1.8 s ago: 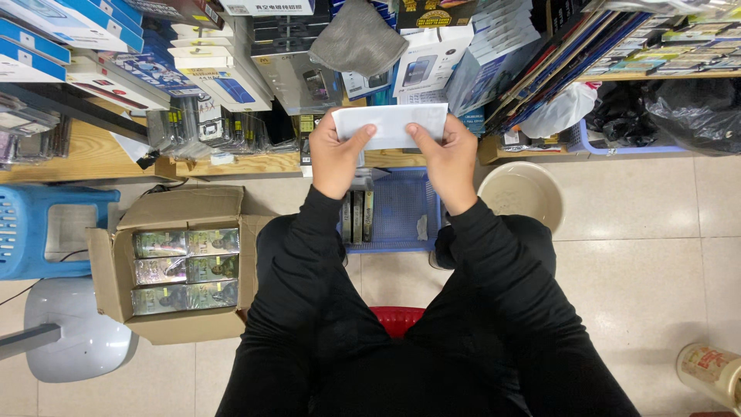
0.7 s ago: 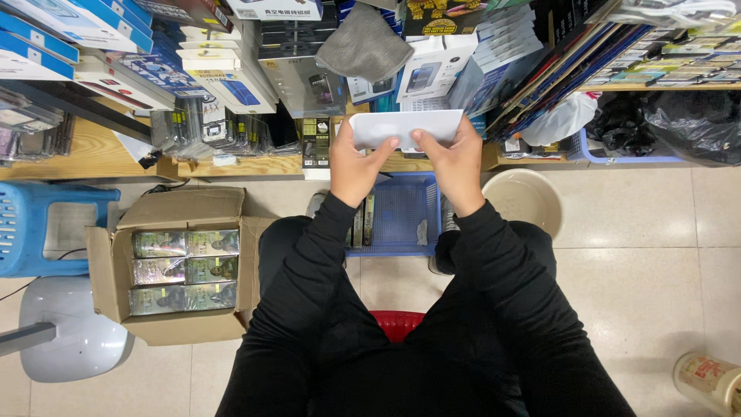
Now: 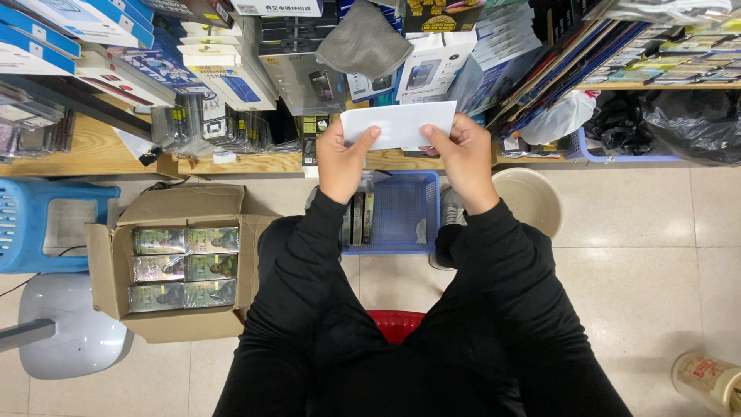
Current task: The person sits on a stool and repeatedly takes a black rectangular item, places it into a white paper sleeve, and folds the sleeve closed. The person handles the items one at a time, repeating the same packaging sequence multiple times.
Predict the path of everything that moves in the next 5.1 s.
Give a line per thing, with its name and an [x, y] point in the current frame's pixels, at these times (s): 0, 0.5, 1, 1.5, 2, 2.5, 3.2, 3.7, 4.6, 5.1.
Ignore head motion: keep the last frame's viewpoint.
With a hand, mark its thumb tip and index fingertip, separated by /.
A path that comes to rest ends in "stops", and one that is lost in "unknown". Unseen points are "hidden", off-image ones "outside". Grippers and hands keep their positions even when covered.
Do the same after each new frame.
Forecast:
white paper sleeve: [398, 125] [400, 119] [373, 115] [343, 117] [304, 149] [316, 127] [330, 125] [325, 135] stops
white paper sleeve: hidden hidden hidden hidden [347, 132] [347, 132] [374, 122] [362, 149] [379, 120] [415, 157]
left hand: [379, 130]/[370, 125] [367, 125]/[369, 119] [352, 114]/[370, 112] [335, 124]/[338, 110] [305, 152]/[301, 144] [336, 163]/[318, 144] [347, 158]/[330, 133] [344, 146]/[345, 141] [353, 125]/[412, 141] [400, 151]/[443, 171]
right hand: [421, 130]/[428, 130] [431, 125]/[429, 124] [400, 151]/[397, 138] [421, 150]/[416, 149] [383, 218]/[380, 212] [353, 178]/[358, 166] [377, 147]/[397, 136] [379, 179]/[380, 178] [386, 183]/[382, 182] [467, 118]/[452, 117]

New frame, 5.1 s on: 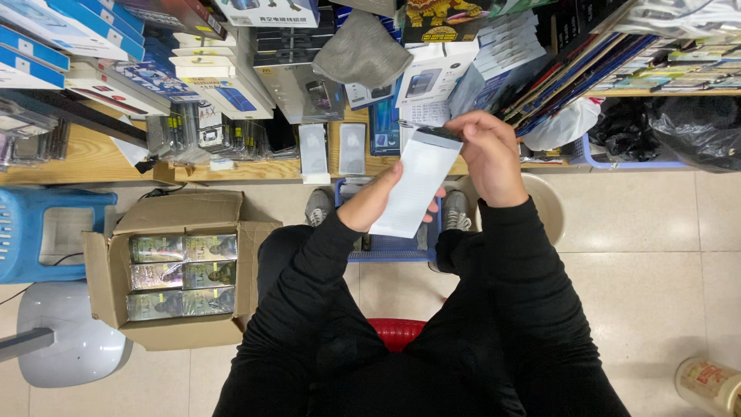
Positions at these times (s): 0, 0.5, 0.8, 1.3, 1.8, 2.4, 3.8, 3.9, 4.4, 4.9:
white paper sleeve: [413, 185] [447, 206] [457, 216] [455, 216] [431, 194] [392, 175] [402, 182] [399, 179] [369, 165] [400, 184]
black screen protector with gorilla print: [437, 136] [452, 162] [460, 169] [480, 154] [425, 192] [397, 174] [405, 186] [401, 183] [373, 163] [403, 187]
left hand: [399, 166]/[443, 184] [424, 185]/[457, 183] [430, 193]/[462, 195] [427, 183]/[474, 203] [403, 166]/[455, 180] [373, 155]/[401, 151] [388, 161]/[430, 162] [381, 158]/[423, 157] [341, 128]/[391, 131] [385, 165]/[391, 150]
right hand: [469, 130]/[453, 127] [478, 137]/[479, 143] [505, 126]/[457, 111] [548, 92]/[493, 99] [455, 131]/[417, 143] [420, 179]/[408, 124] [447, 176]/[431, 122] [447, 173]/[436, 118] [371, 256]/[341, 213] [417, 206]/[390, 154]

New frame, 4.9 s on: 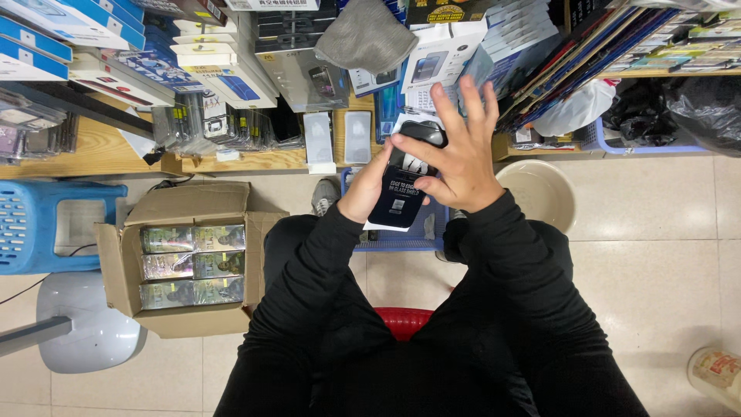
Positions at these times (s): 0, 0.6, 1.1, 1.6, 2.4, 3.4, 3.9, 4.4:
white paper sleeve: [402, 171] [399, 170] [387, 160] [381, 152] [342, 142] [365, 152] [355, 150] [388, 173]
black screen protector with gorilla print: [406, 175] [405, 171] [389, 159] [377, 150] [337, 129] [364, 138] [362, 138] [405, 168]
left hand: [388, 153]/[394, 138] [385, 146]/[411, 130] [355, 132]/[409, 132] [353, 124]/[377, 116] [301, 112]/[338, 89] [315, 113]/[368, 93] [315, 107]/[369, 94] [387, 142]/[406, 108]
right hand: [419, 194]/[392, 141] [413, 176]/[404, 119] [424, 161]/[425, 109] [406, 188]/[397, 132] [393, 228]/[374, 180] [388, 238]/[364, 196] [386, 252]/[361, 208] [420, 202]/[396, 154]

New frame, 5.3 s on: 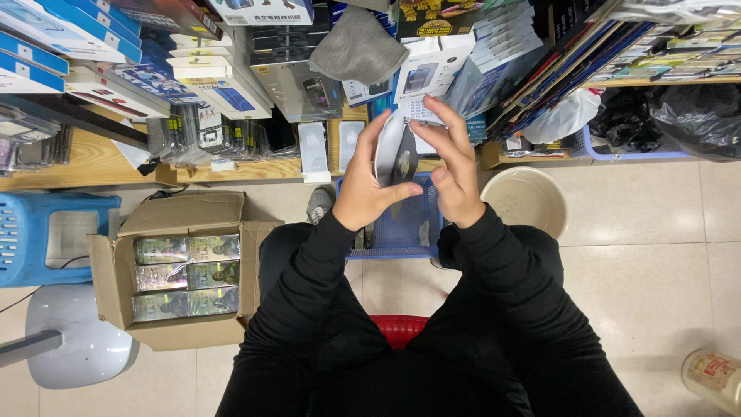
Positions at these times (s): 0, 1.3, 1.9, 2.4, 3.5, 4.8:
white paper sleeve: [388, 148] [376, 144] [373, 141] [373, 142] [372, 140] [396, 183]
black screen protector with gorilla print: [404, 164] [440, 167] [436, 165] [437, 167] [436, 166] [406, 167]
left hand: [423, 196]/[385, 111] [407, 165]/[385, 125] [405, 163]/[379, 120] [406, 164]/[377, 120] [403, 164]/[371, 119] [381, 156]/[423, 154]
right hand: [434, 174]/[412, 128] [485, 129]/[430, 107] [480, 124]/[427, 107] [483, 129]/[426, 111] [481, 127]/[424, 111] [441, 146]/[438, 121]

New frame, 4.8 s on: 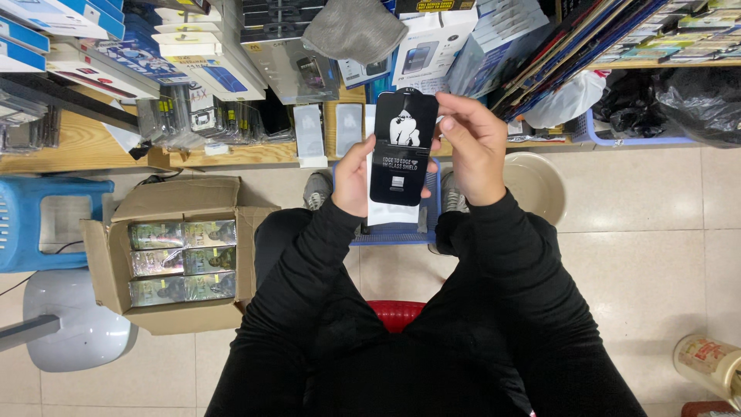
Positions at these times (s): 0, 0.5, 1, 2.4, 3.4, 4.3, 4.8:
white paper sleeve: [393, 166] [390, 167] [391, 167] [367, 148] [388, 171] [396, 174] [396, 163]
black screen protector with gorilla print: [403, 148] [399, 153] [399, 153] [366, 127] [402, 163] [464, 142] [468, 139]
left hand: [378, 137]/[421, 135] [373, 142]/[417, 140] [375, 141]/[420, 137] [334, 113]/[374, 106] [382, 140]/[428, 161] [399, 146]/[401, 139] [397, 144]/[398, 147]
right hand: [440, 126]/[438, 100] [430, 137]/[433, 104] [430, 140]/[432, 107] [361, 233]/[335, 198] [439, 158]/[425, 96] [528, 106]/[457, 85] [517, 96]/[451, 83]

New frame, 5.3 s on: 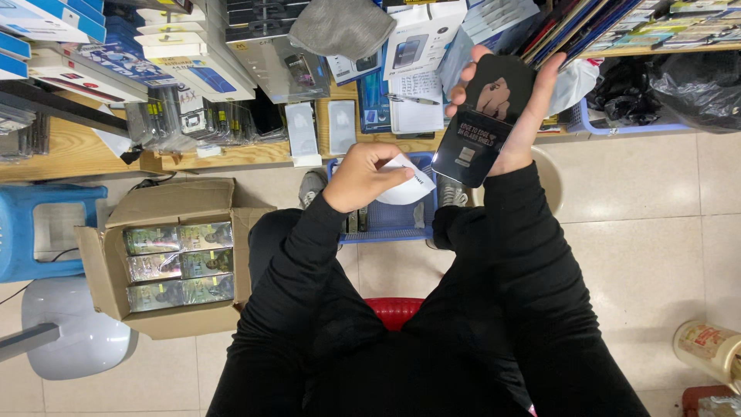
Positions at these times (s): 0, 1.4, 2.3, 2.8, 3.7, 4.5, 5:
white paper sleeve: [404, 182] [410, 200] [389, 182] [380, 177] [371, 115] [382, 108] [374, 102]
black screen protector with gorilla print: [484, 120] [465, 130] [397, 127] hidden hidden hidden hidden
left hand: [412, 176]/[410, 180] [429, 189]/[394, 190] [400, 146]/[395, 144] [386, 139]/[385, 135] [346, 112]/[331, 97] [356, 114]/[349, 108] [343, 108]/[336, 86]
right hand: [558, 65]/[475, 59] [526, 71]/[445, 70] [426, 115]/[404, 101] [392, 159]/[382, 134] [398, 134]/[400, 131] [403, 109]/[414, 103] [410, 117]/[445, 65]

